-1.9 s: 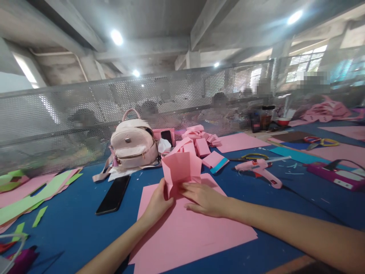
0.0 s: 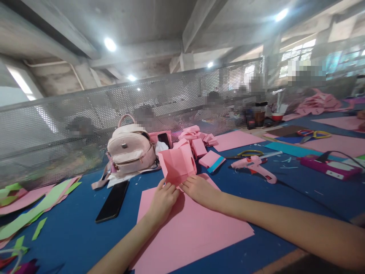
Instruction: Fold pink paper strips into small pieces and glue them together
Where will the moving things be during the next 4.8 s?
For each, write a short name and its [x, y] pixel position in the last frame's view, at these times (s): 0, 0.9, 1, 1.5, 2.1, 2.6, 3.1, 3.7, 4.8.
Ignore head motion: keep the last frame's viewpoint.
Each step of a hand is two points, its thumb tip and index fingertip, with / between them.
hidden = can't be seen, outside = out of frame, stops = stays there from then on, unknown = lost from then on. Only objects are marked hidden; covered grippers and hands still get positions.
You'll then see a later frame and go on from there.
creased pink paper piece: [177, 167] [177, 188] [178, 188] [180, 191] stops
left hand: [173, 191]/[178, 196] [168, 203]/[171, 200] [171, 203]/[172, 203] [176, 203]/[180, 206] [182, 208]/[184, 212] [183, 209]/[186, 213] [184, 207]/[184, 207] [170, 194]/[169, 193] [168, 194]/[167, 198]
right hand: [186, 188]/[182, 189] [189, 200]/[184, 193] [189, 202]/[182, 195] [188, 207]/[189, 207] [185, 218]/[189, 217] [186, 219]/[189, 217] [185, 217]/[189, 214] [192, 201]/[194, 202] [188, 198]/[193, 203]

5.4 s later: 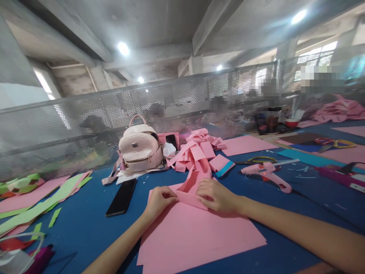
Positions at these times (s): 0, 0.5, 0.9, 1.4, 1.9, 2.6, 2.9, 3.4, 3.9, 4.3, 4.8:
creased pink paper piece: [190, 191] [190, 190] [191, 189] [191, 189] [191, 190] [185, 186] [179, 182] [180, 180] [180, 180] [180, 181] [184, 180]
left hand: [179, 198]/[177, 200] [178, 199]/[177, 202] [178, 198]/[177, 199] [178, 200]/[176, 202] [178, 200]/[176, 203] [164, 177]/[173, 182] [179, 192]/[178, 181] [174, 198]/[172, 176] [170, 199]/[171, 174] [172, 194]/[174, 183] [173, 198]/[176, 180]
right hand: [197, 197]/[204, 204] [197, 198]/[203, 206] [198, 199]/[203, 207] [198, 199]/[203, 206] [198, 199]/[202, 207] [198, 204]/[195, 207] [199, 196]/[191, 199] [195, 191]/[197, 169] [195, 197]/[188, 180] [195, 201]/[185, 183] [195, 192]/[193, 180]

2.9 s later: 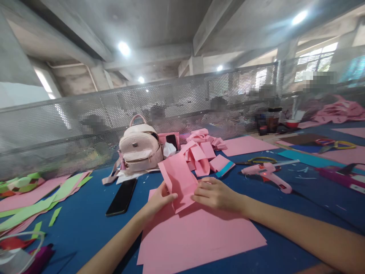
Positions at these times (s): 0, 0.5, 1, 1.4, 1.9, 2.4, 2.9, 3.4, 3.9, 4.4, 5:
creased pink paper piece: [180, 182] [180, 180] [181, 180] [180, 182] [184, 180] [184, 180] [188, 176] [187, 177] [182, 177] [183, 175] [178, 178]
left hand: [179, 193]/[178, 181] [174, 198]/[173, 176] [170, 199]/[171, 174] [172, 194]/[174, 183] [173, 198]/[176, 180] [176, 198]/[173, 176] [184, 204]/[178, 176] [184, 201]/[178, 179] [180, 192]/[180, 189] [181, 193]/[182, 196] [181, 198]/[180, 199]
right hand: [199, 196]/[191, 199] [195, 191]/[197, 169] [195, 197]/[188, 181] [195, 201]/[185, 183] [195, 192]/[193, 180] [187, 223]/[177, 205] [191, 207]/[185, 197] [191, 210]/[187, 207] [190, 205]/[191, 209] [189, 200]/[187, 202] [190, 196]/[191, 200]

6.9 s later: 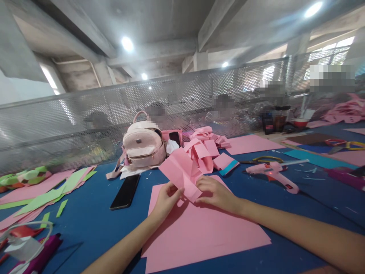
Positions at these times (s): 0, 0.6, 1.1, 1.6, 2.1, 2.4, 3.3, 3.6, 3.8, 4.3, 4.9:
creased pink paper piece: [182, 174] [182, 176] [185, 174] [187, 173] [187, 173] [186, 171] [189, 185] [190, 186] [191, 187] [191, 183] [190, 178]
left hand: [186, 187]/[186, 189] [186, 188]/[183, 182] [187, 188]/[186, 201] [187, 195]/[193, 199] [187, 190]/[192, 195] [181, 184]/[185, 183] [194, 197]/[173, 167] [195, 203]/[174, 169] [192, 201]/[173, 168] [179, 181]/[165, 166] [174, 178]/[169, 168]
right hand: [194, 202]/[198, 200] [195, 207]/[199, 206] [194, 207]/[198, 205] [194, 205]/[194, 203] [194, 200]/[196, 200] [197, 190]/[195, 193] [199, 194]/[198, 196] [198, 200]/[194, 198] [199, 191]/[198, 191] [200, 194]/[197, 179] [204, 180]/[200, 180]

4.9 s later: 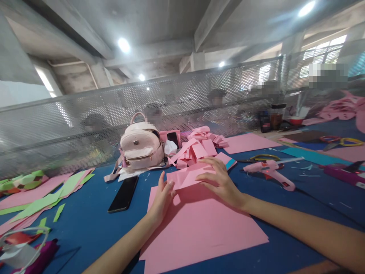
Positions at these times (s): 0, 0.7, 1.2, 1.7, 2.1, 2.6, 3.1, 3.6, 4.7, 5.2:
creased pink paper piece: [188, 178] [189, 178] [190, 178] [190, 178] [191, 179] [191, 183] [190, 188] [188, 186] [193, 186] [193, 187]
left hand: [171, 179]/[167, 169] [181, 192]/[179, 195] [187, 198]/[181, 201] [184, 197]/[177, 202] [188, 200]/[178, 203] [193, 204]/[186, 206] [192, 206]/[192, 206] [189, 195]/[191, 185] [187, 193]/[193, 176] [187, 196]/[195, 182]
right hand: [201, 180]/[197, 181] [203, 182]/[198, 187] [195, 196]/[192, 198] [196, 195]/[195, 199] [195, 195]/[193, 198] [191, 192]/[186, 194] [190, 192]/[186, 192] [193, 189]/[192, 191] [193, 189]/[194, 190] [193, 193]/[193, 192]

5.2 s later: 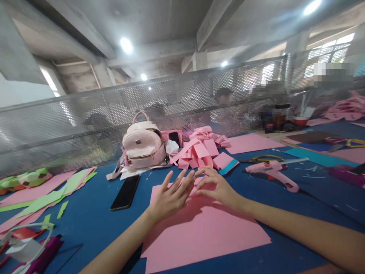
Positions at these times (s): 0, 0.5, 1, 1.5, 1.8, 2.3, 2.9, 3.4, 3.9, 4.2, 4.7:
creased pink paper piece: [195, 186] [195, 187] [195, 185] [191, 186] [190, 187] [190, 187] [191, 189] [191, 191] [178, 177] [176, 177] [176, 180]
left hand: [189, 195]/[197, 181] [187, 196]/[197, 187] [185, 193]/[194, 180] [188, 192]/[174, 170] [190, 193]/[175, 170] [186, 194]/[186, 177] [194, 207]/[190, 177] [197, 209]/[195, 203] [191, 195]/[190, 205] [188, 188]/[191, 196] [189, 190]/[194, 195]
right hand: [195, 193]/[195, 192] [196, 191]/[197, 192] [196, 190]/[196, 190] [198, 189]/[198, 190] [198, 189]/[198, 190] [199, 187]/[200, 188] [199, 191]/[199, 190] [198, 192]/[190, 196] [187, 187]/[184, 184] [192, 185]/[190, 186] [190, 188]/[191, 190]

